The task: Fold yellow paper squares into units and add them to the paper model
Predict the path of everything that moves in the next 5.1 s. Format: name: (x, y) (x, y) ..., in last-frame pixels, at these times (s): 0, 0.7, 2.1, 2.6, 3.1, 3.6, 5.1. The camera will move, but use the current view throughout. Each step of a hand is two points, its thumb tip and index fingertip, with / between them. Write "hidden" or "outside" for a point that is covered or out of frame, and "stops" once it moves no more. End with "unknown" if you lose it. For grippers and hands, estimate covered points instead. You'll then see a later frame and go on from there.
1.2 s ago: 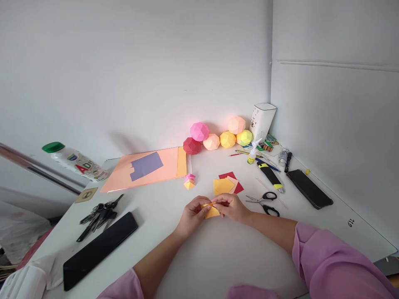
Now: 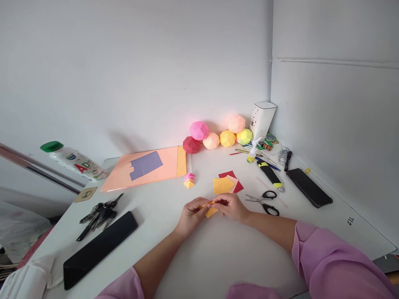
left hand: (209, 205)/(213, 205) (209, 205)/(213, 207) (209, 204)/(205, 213) (211, 206)/(210, 211) (211, 207)/(210, 212) (211, 207)/(209, 212) (203, 199)/(197, 213)

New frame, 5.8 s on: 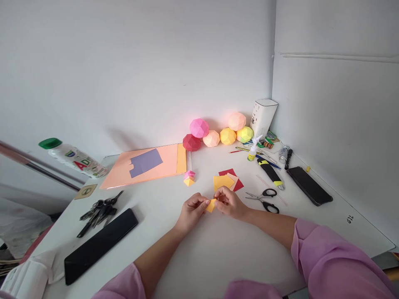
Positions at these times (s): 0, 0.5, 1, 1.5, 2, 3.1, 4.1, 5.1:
left hand: (209, 200)/(208, 206) (209, 202)/(210, 207) (207, 200)/(206, 207) (209, 201)/(209, 206) (212, 206)/(210, 210) (208, 199)/(208, 200) (209, 202)/(209, 193) (210, 203)/(210, 197)
right hand: (215, 204)/(218, 201) (219, 205)/(220, 211) (218, 204)/(214, 198) (217, 200)/(215, 197) (215, 201)/(220, 203) (215, 202)/(217, 206) (215, 202)/(211, 198) (215, 202)/(212, 199)

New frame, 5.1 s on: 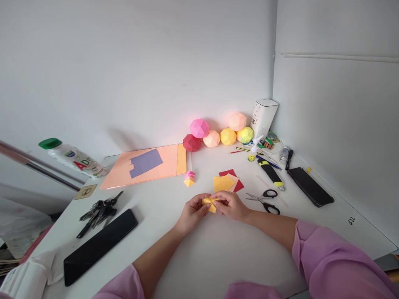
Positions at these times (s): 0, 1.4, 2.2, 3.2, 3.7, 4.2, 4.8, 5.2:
left hand: (211, 204)/(211, 198) (210, 204)/(210, 204) (209, 202)/(214, 201) (211, 205)/(214, 202) (211, 205)/(215, 204) (211, 205)/(214, 204) (210, 205)/(214, 205) (211, 206)/(214, 207)
right hand: (215, 203)/(212, 200) (213, 207)/(211, 201) (214, 206)/(214, 206) (214, 204)/(216, 205) (214, 204)/(216, 206) (214, 203)/(216, 202) (213, 203)/(216, 206) (214, 205)/(217, 209)

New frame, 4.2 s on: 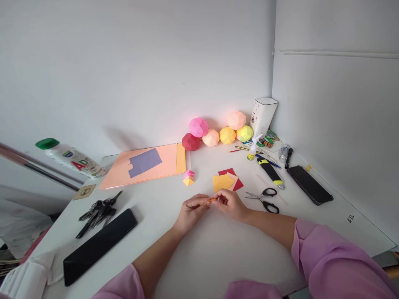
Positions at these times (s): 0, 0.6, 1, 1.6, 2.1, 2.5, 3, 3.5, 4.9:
left hand: (210, 204)/(213, 203) (209, 204)/(214, 204) (210, 205)/(213, 206) (212, 204)/(205, 211) (204, 196)/(202, 206) (206, 198)/(201, 208) (206, 197)/(208, 208) (204, 196)/(205, 207) (210, 202)/(209, 212)
right hand: (213, 202)/(215, 201) (212, 202)/(215, 205) (213, 204)/(216, 207) (214, 207)/(218, 208) (215, 202)/(220, 204) (214, 202)/(219, 205) (215, 206)/(214, 206) (213, 208)/(212, 203) (214, 209)/(208, 211)

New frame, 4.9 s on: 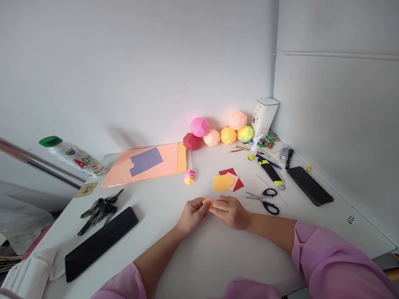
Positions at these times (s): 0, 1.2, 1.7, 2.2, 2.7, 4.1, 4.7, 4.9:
left hand: (211, 201)/(209, 211) (212, 205)/(219, 210) (212, 204)/(212, 215) (212, 204)/(213, 209) (212, 204)/(211, 210) (207, 199)/(212, 206) (208, 203)/(214, 197) (209, 205)/(214, 197)
right hand: (214, 208)/(208, 211) (212, 205)/(213, 204) (214, 200)/(216, 204) (213, 201)/(216, 204) (216, 209)/(220, 209) (215, 206)/(214, 209) (213, 205)/(211, 207) (213, 203)/(212, 205)

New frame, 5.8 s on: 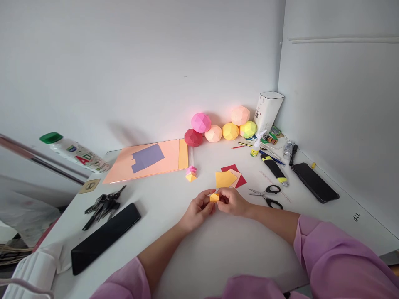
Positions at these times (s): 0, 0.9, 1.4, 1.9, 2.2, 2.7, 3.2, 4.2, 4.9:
left hand: (213, 202)/(215, 191) (214, 200)/(213, 191) (213, 199)/(209, 206) (212, 197)/(211, 199) (210, 194)/(214, 194) (210, 198)/(215, 190) (210, 202)/(218, 191) (214, 202)/(215, 192) (215, 206)/(210, 210)
right hand: (219, 203)/(222, 203) (215, 198)/(217, 199) (218, 204)/(216, 196) (220, 202)/(213, 199) (219, 201)/(210, 198) (215, 201)/(214, 202) (216, 199)/(215, 201) (216, 200)/(220, 201) (219, 206)/(220, 205)

